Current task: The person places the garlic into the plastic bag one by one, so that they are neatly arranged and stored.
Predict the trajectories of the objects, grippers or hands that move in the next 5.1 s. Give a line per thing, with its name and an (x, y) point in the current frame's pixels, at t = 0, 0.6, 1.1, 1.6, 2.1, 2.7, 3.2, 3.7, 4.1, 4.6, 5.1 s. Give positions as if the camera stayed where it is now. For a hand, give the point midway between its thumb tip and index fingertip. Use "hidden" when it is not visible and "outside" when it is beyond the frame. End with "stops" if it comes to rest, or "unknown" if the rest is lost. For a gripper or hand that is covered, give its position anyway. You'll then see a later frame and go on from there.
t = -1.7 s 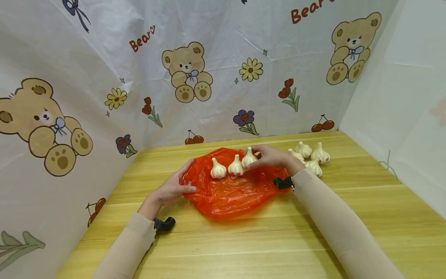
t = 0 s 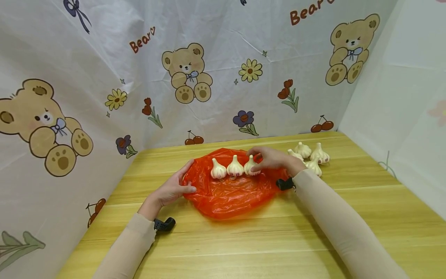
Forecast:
right hand: (252, 164) (256, 158) (268, 156) (281, 155) (297, 151) (313, 151) (313, 160) (313, 170) (314, 173) (315, 173) (317, 168)

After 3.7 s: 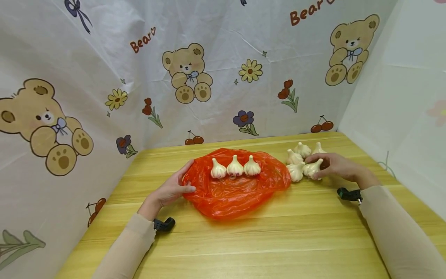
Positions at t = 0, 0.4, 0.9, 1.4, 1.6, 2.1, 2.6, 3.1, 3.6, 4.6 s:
white garlic bulb: (312, 169) (313, 170) (314, 170) (315, 164) (317, 159) (306, 154) (287, 150) (274, 150) (254, 155) (230, 163)
right hand: (313, 170) (314, 173) (315, 173) (316, 168) (318, 162) (306, 156) (287, 154) (275, 155) (255, 160) (231, 168)

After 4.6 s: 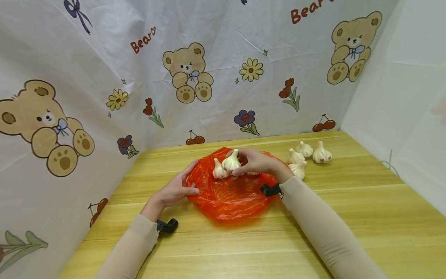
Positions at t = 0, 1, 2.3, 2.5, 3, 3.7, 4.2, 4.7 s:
white garlic bulb: (231, 163) (223, 176) (221, 181) stops
right hand: (232, 168) (225, 180) (225, 183) (225, 183) (228, 179) (244, 170) (263, 164) (282, 157)

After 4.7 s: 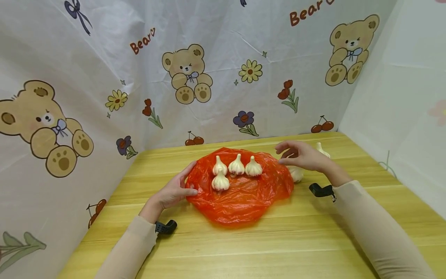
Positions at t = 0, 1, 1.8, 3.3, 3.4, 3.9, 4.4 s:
white garlic bulb: (296, 174) (296, 174) (297, 176) (300, 175) (300, 174) (301, 166) (294, 158)
right hand: (281, 158) (297, 165) (295, 177) (300, 177) (300, 176) (301, 168) (293, 160)

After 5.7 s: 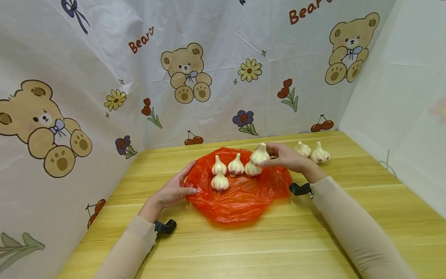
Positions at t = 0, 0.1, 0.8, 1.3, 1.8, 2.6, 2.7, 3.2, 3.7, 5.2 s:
white garlic bulb: (260, 157) (257, 157) (241, 165) (237, 171) (236, 176) (237, 180) stops
right hand: (262, 160) (259, 161) (244, 168) (239, 174) (238, 178) (239, 180) (240, 179) (247, 171) (268, 159) (320, 140)

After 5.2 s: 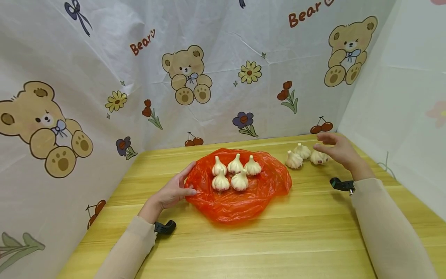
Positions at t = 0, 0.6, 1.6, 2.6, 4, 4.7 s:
white garlic bulb: (318, 157) (319, 156) (321, 148) (298, 137) (258, 167) (254, 175)
right hand: (319, 141) (319, 149) (322, 146) (297, 140) (258, 170) (256, 173)

